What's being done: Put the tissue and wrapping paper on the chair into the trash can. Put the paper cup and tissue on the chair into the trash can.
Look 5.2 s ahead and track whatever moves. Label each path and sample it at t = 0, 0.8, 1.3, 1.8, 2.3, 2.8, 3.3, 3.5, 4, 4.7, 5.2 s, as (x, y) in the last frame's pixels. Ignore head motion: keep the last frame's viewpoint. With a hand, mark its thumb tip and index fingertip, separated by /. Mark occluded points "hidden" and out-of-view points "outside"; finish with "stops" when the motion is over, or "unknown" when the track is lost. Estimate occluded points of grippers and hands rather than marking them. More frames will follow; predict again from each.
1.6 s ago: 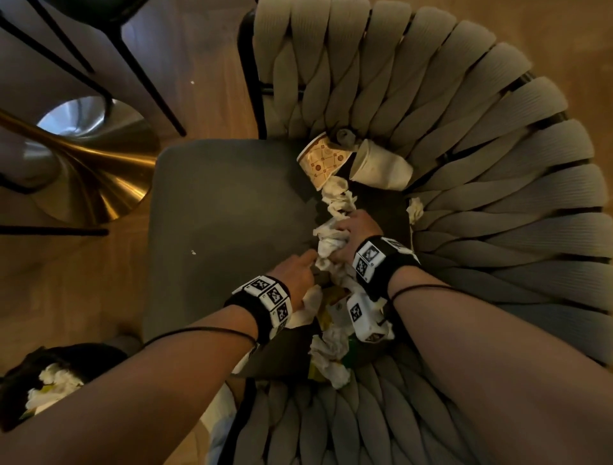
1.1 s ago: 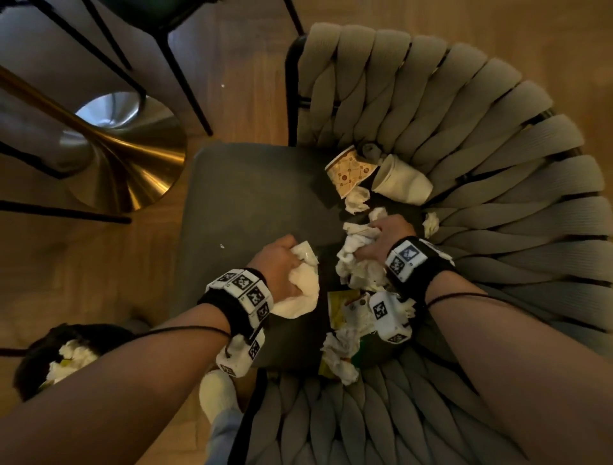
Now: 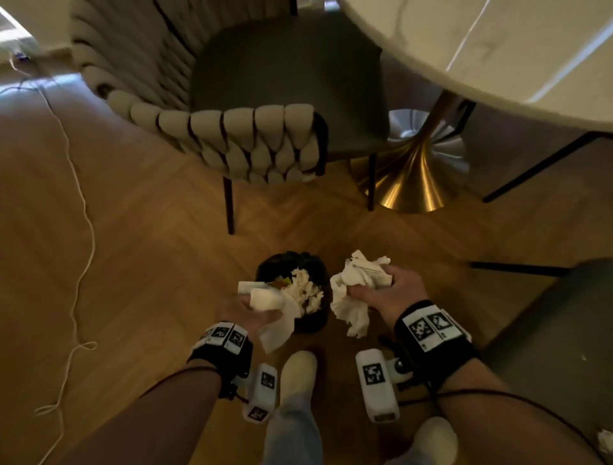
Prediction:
orange patterned paper cup: outside outside outside outside outside outside outside (480, 349) (279, 295) (288, 289) (339, 312)
white paper cup: outside outside outside outside outside outside outside outside (342, 302) (306, 292) hidden
large white tissue: (271, 310) (281, 301) (286, 288) (286, 288) (286, 288) (286, 288) (286, 288) (286, 288) hidden hidden hidden
wad of tissues and wrapping paper: (356, 288) (304, 280) (311, 287) (311, 287) (311, 287) (311, 287) (311, 287) (311, 287) (311, 287) hidden hidden
left hand: (282, 312)/(268, 309) (271, 296)/(275, 276) (306, 311)/(311, 308) (568, 375)/(599, 387) outside outside outside (494, 394)/(468, 325) (286, 317)/(270, 285) (274, 293)/(280, 282) (409, 323)/(418, 327)
right hand: (348, 293)/(360, 273) (288, 290)/(302, 277) (353, 301)/(353, 304) outside outside outside outside outside (329, 317)/(350, 281) (305, 302)/(308, 276) (529, 322)/(523, 319)

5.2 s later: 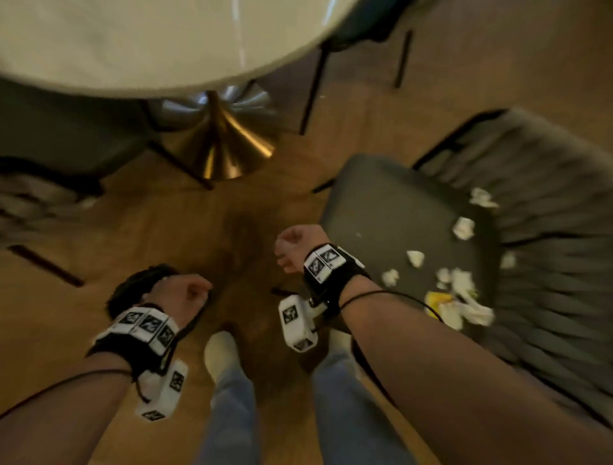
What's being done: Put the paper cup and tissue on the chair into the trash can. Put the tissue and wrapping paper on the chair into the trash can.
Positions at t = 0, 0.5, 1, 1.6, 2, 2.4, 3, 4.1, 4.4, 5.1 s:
bunch of tissues with yellow and green wrappers: (458, 292) (458, 292) (462, 291) (455, 277) (465, 281) (471, 280) (447, 306) (434, 302) (421, 302) (447, 251)
crumpled white tissue: (464, 228) (464, 228) (464, 228) (464, 228) (443, 240) (419, 254) (409, 270) (378, 294) (380, 295) (332, 282)
left hand: (203, 295)/(212, 293) (409, 278)/(410, 278) (465, 292)/(453, 266) (460, 280)/(459, 254) (468, 239)/(469, 236) (431, 258)/(431, 249) (414, 271)/(417, 259) (392, 283)/(390, 278) (390, 283)/(389, 276) (336, 266)/(331, 256)
right hand: (277, 245)/(275, 244) (501, 293)/(499, 293) (472, 301)/(478, 304) (462, 278)/(466, 273) (475, 287)/(479, 284) (481, 290)/(492, 286) (455, 307)/(455, 301) (446, 306)/(447, 293) (434, 303)/(434, 289) (455, 254)/(456, 250)

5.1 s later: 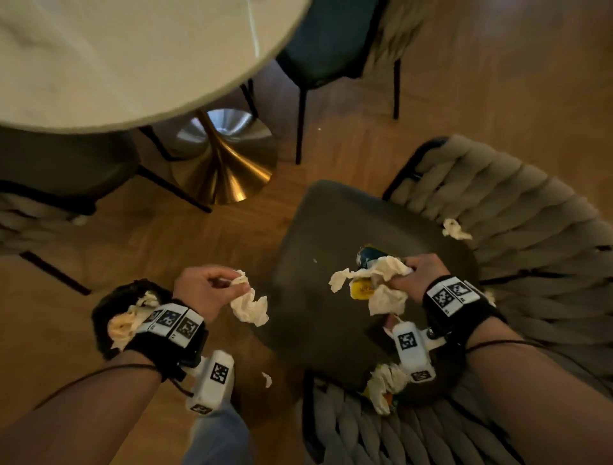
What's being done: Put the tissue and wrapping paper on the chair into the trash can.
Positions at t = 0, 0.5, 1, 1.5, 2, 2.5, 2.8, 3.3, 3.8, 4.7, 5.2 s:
bunch of tissues with yellow and green wrappers: (374, 281) (115, 282) (135, 325) (139, 319) (143, 313) stops
crumpled white tissue: (249, 304) (52, 355) (104, 320) hidden hidden hidden hidden hidden hidden hidden hidden
twisted white tissue: (455, 230) (455, 230) (455, 230) (455, 230) (455, 230) (455, 230) (455, 230) (464, 236) (456, 232) (390, 299) (363, 340)
red and white tea packet: (392, 326) (392, 326) (392, 326) (392, 326) (392, 326) (392, 326) (392, 326) (392, 326) (392, 326) (393, 330) (379, 327)
left hand: (250, 288)/(246, 278) (53, 343)/(40, 343) (99, 308)/(90, 314) (104, 315)/(104, 308) (72, 331)/(79, 329) (172, 293)/(178, 291) (320, 292)/(328, 295) (468, 242)/(474, 232) (460, 236)/(459, 231) (392, 298)/(393, 295) (367, 344)/(379, 338)
right hand: (384, 285)/(387, 281) (135, 284)/(137, 279) (141, 333)/(157, 326) (139, 328)/(157, 325) (145, 325)/(149, 324) (263, 263)/(261, 261) (439, 288)/(434, 289) (486, 286)/(485, 284) (478, 279)/(485, 272) (409, 336)/(404, 318) (391, 347)/(374, 298)

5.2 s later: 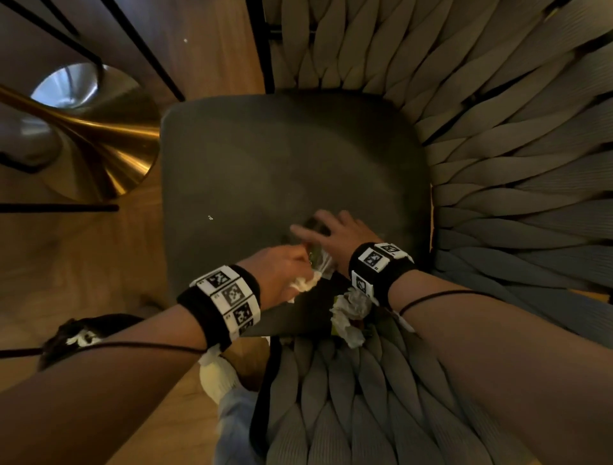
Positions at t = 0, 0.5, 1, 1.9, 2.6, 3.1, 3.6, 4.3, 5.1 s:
twisted white tissue: (305, 282) (328, 316) hidden hidden hidden hidden hidden hidden hidden
small crumpled tissue: hidden (337, 238) (365, 233) (313, 282) (191, 254) outside (54, 359) (58, 358) hidden
red and white tea packet: (320, 257) (343, 243) (367, 228) hidden (201, 252) outside (61, 355) (62, 357) (67, 356)
crumpled tissue with yellow-green wrapper: (350, 316) (350, 312) (347, 316) (241, 269) (119, 331) (4, 449) (68, 363) (80, 360) (67, 372)
left hand: (300, 290)/(314, 275) (330, 315)/(337, 307) (342, 310)/(348, 308) (225, 296)/(226, 283) (103, 377)/(72, 373) outside (51, 386)/(51, 385) (67, 387)/(59, 368) (55, 398)/(44, 382)
right hand: (338, 274)/(297, 228) (338, 247)/(336, 238) (364, 244)/(366, 230) (318, 279)/(307, 272) (199, 270)/(204, 259) outside/(17, 395) (57, 370)/(69, 344) (65, 369)/(71, 346) (66, 375)/(87, 338)

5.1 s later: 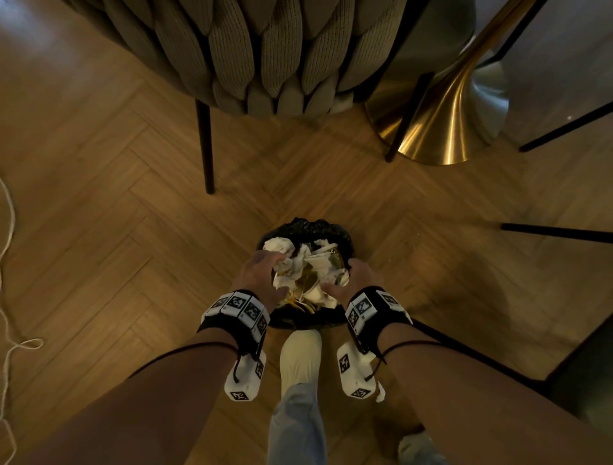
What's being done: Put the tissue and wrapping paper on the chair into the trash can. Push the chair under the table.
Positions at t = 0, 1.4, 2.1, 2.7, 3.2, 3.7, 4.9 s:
grey woven-back chair: (586, 374) (586, 374) (586, 374) (562, 342) (535, 342) (503, 342) (493, 289)

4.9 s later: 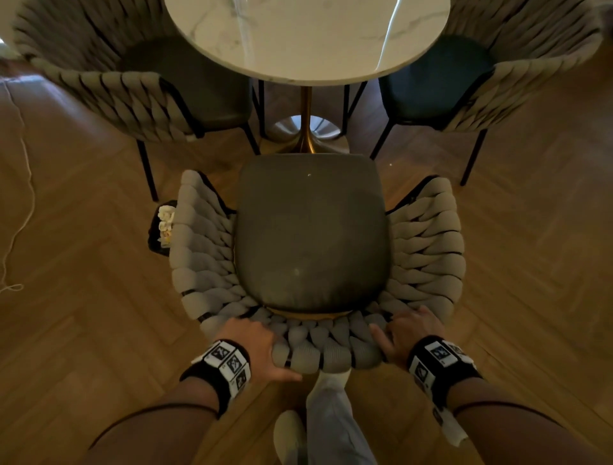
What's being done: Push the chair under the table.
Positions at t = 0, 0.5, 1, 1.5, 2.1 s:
grey woven-back chair: (314, 254) (317, 217) (313, 196) (315, 193) (316, 191)
left hand: (305, 381)/(274, 349) (301, 308)/(278, 285) (300, 268)/(271, 260) (298, 258)/(274, 249) (297, 251)/(273, 253)
right hand: (367, 324)/(399, 353) (365, 271)/(395, 293) (357, 231)/(382, 256) (359, 242)/(383, 255) (357, 236)/(378, 255)

